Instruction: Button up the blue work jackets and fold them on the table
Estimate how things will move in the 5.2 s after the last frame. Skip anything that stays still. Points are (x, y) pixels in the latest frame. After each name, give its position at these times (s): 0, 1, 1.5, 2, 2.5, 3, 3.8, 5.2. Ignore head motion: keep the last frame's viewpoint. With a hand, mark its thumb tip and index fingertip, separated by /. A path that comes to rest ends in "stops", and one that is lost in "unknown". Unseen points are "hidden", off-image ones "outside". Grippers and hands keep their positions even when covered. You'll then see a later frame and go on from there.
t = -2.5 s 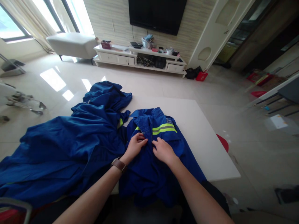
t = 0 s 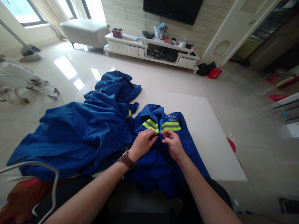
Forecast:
blue work jacket with reflective stripes: (161, 152) (160, 153) (159, 154) (160, 154) (160, 154) (159, 154) (160, 155) (212, 193)
left hand: (157, 137)/(156, 139) (157, 137)/(157, 139) (156, 137)/(157, 137) (159, 137)/(158, 136) (160, 136)/(155, 134) (159, 138)/(155, 132) (154, 136)/(153, 132) (178, 158)/(180, 139)
right hand: (163, 141)/(162, 135) (161, 138)/(161, 132) (160, 139)/(158, 133) (158, 137)/(157, 134) (159, 135)/(161, 133) (158, 134)/(162, 132) (172, 127)/(172, 127) unknown

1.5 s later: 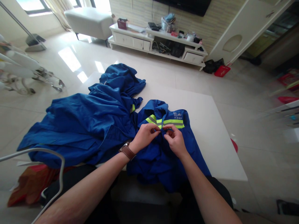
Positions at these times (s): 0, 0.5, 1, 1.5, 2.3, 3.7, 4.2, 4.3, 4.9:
blue work jacket with reflective stripes: (163, 149) (163, 150) (164, 149) (163, 149) (164, 150) (209, 182) outside (237, 223) hidden
left hand: (160, 132)/(160, 132) (163, 132)/(162, 132) (164, 132)/(159, 129) (163, 134)/(159, 127) (158, 132)/(157, 128) (181, 155)/(183, 136) (194, 163)/(184, 161) (182, 127)/(170, 130) unknown
right hand: (164, 134)/(163, 129) (162, 132)/(161, 129) (163, 130)/(165, 129) (163, 129)/(166, 127) (177, 124)/(176, 124) unknown

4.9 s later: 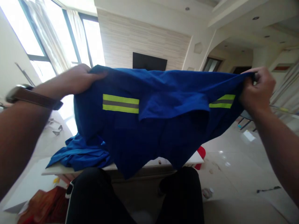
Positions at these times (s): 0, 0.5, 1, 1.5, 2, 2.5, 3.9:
blue work jacket with reflective stripes: (159, 121) (163, 138) (156, 144) (158, 145) (156, 140) (156, 143) (156, 144)
left hand: (108, 73)/(97, 86) (138, 102)/(131, 105) (146, 124)/(145, 120) (148, 117)/(148, 119) (146, 113)/(145, 111) (152, 128)/(152, 125) (146, 123)/(148, 124)
right hand: (244, 79)/(240, 73) (192, 101)/(192, 100) (165, 123)/(165, 122) (168, 122)/(166, 121) (162, 114)/(163, 113) (157, 129)/(156, 126) (160, 123)/(158, 124)

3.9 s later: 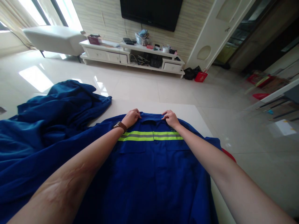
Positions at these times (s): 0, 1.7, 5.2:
blue work jacket with reflective stripes: (154, 168) (155, 180) (153, 180)
left hand: (138, 117)/(142, 119) (160, 187)/(167, 171) (157, 179)/(153, 166)
right hand: (165, 117)/(162, 120) (217, 158)/(217, 148) unknown

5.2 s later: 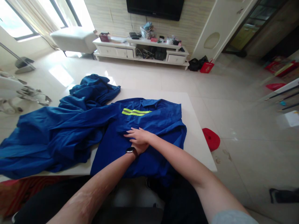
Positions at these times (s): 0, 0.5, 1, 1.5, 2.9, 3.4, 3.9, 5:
blue work jacket with reflective stripes: (146, 138) (143, 138) (142, 140) (141, 139) (141, 146) (144, 141) (138, 146) (143, 140)
left hand: (148, 137)/(147, 131) (149, 140)/(150, 138) (150, 140)/(150, 138) (149, 140)/(150, 138) (2, 136)/(5, 136) unknown

